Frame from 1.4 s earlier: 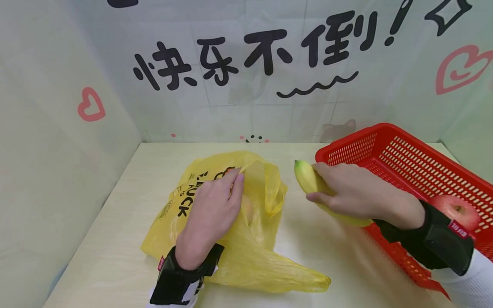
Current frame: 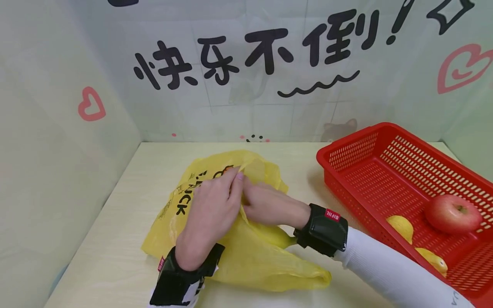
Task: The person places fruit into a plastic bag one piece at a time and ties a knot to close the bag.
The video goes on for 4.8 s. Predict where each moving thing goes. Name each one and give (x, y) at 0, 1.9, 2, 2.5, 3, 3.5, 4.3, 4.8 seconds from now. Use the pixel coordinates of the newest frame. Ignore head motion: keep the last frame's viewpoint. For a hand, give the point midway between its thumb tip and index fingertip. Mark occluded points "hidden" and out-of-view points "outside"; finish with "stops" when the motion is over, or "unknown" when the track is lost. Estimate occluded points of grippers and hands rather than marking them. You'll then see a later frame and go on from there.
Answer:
yellow banana with green tips: (270, 232) hidden hidden hidden hidden hidden (250, 228) (250, 228)
right hand: (233, 192) (226, 184) (226, 184) (225, 184) (229, 184) (230, 187) (233, 190) (242, 185)

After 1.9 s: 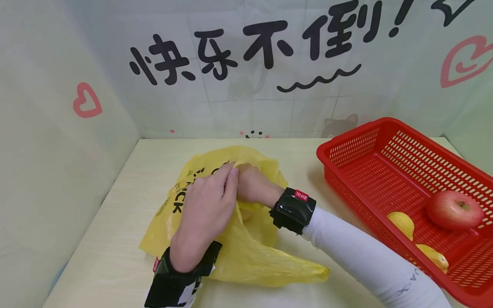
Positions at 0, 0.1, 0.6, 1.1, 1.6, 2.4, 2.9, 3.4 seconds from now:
right hand: (224, 182) (225, 182) (224, 181) (228, 182) (229, 185) (232, 188) (241, 182) (277, 171)

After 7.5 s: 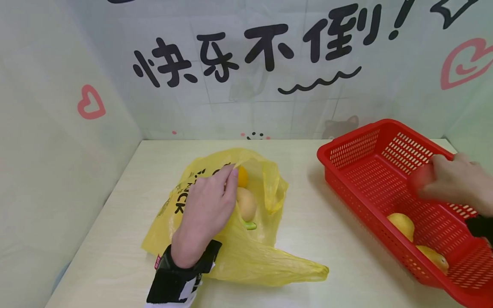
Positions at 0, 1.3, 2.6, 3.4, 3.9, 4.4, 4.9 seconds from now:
red apple: (426, 181) (320, 170) (246, 181) hidden hidden hidden hidden
left hand: (235, 177) (235, 171) (235, 169) stops
right hand: (418, 184) (312, 171) (238, 183) (245, 174) (236, 175) (238, 176) (242, 179)

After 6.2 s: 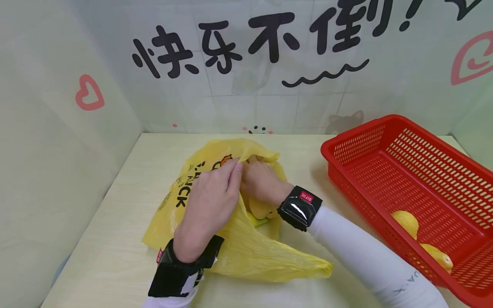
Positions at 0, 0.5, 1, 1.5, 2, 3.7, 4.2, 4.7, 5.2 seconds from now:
yellow lemon: (404, 224) (404, 224) (404, 224) (404, 224) (404, 224) (404, 224) (399, 205) (395, 193) (392, 184)
right hand: (233, 171) (239, 176) (267, 170) (300, 161) (342, 160) unknown

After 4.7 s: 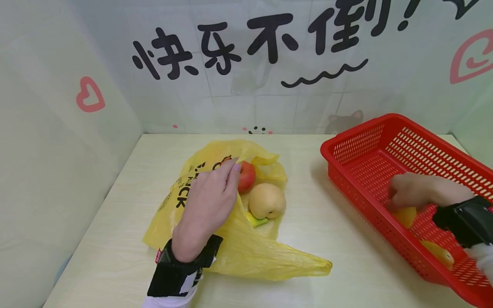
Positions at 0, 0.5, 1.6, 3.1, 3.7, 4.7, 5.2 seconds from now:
yellow lemon: (396, 193) (392, 183) (341, 162) (248, 186) hidden hidden hidden

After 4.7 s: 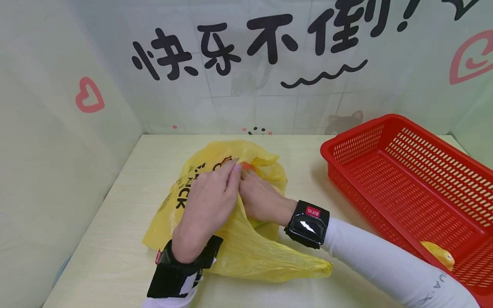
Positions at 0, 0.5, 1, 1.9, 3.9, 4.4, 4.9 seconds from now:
yellow lemon: (438, 254) (438, 254) (438, 254) (438, 254) (438, 254) (431, 240) (427, 232)
right hand: (226, 187) (227, 186) (256, 184) (339, 162) unknown

